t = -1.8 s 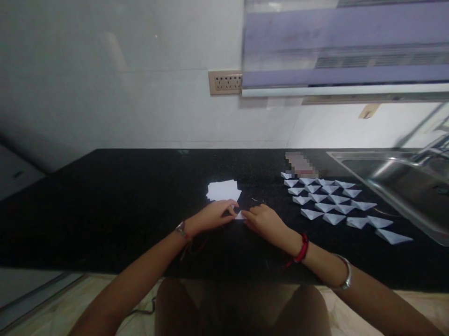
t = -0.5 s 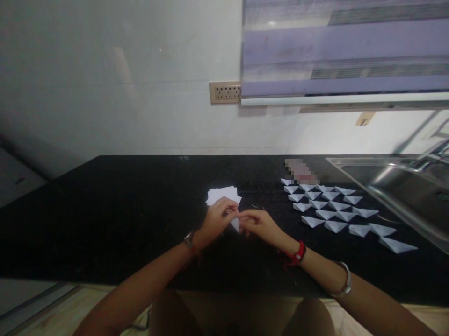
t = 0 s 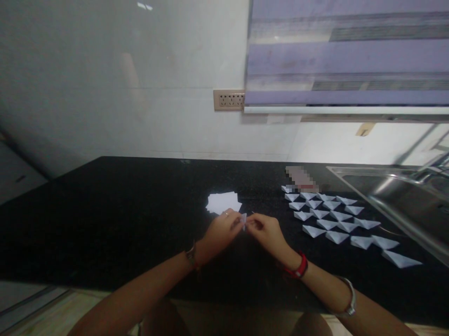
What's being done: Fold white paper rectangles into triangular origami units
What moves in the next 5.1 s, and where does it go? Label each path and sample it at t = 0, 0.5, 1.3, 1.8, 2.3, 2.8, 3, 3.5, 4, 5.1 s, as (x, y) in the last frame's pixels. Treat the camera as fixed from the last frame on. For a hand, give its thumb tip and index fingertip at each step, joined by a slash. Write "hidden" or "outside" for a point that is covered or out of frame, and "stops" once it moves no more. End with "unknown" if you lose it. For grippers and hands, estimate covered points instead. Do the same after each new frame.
left hand: (241, 222)/(241, 223) (241, 224)/(242, 219) (243, 219)/(239, 216) (241, 220)/(239, 222) (241, 218)/(238, 215) (242, 220)/(239, 220) (243, 221)/(240, 221) (243, 219)/(241, 221) (240, 218)/(238, 224) (232, 206)/(232, 209)
right hand: (250, 225)/(245, 225) (250, 224)/(246, 225) (246, 219)/(247, 216) (246, 219)/(245, 223) (244, 223)/(242, 221) (245, 221)/(245, 220) (247, 220)/(246, 224) (246, 219)/(244, 221) (247, 219)/(245, 221) (254, 214)/(251, 214)

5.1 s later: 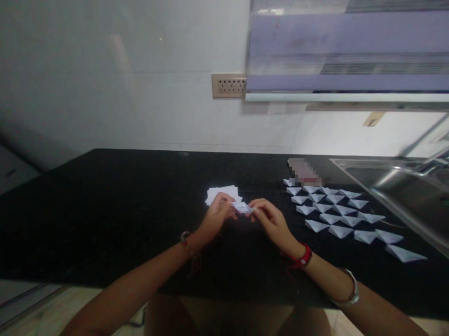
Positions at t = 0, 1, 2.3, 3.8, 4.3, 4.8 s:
folded white paper triangle: (242, 208) (244, 219) (248, 221) (241, 225) (242, 221) (242, 220)
left hand: (232, 201)/(233, 203) (241, 214)/(247, 215) (231, 207)/(234, 207) (237, 226)/(236, 224) (237, 221)/(234, 221) (236, 222)/(234, 224)
right hand: (255, 210)/(252, 210) (247, 219)/(244, 221) (261, 231)/(254, 223) (248, 225)/(245, 222) (249, 228)/(243, 219) (251, 220)/(249, 224)

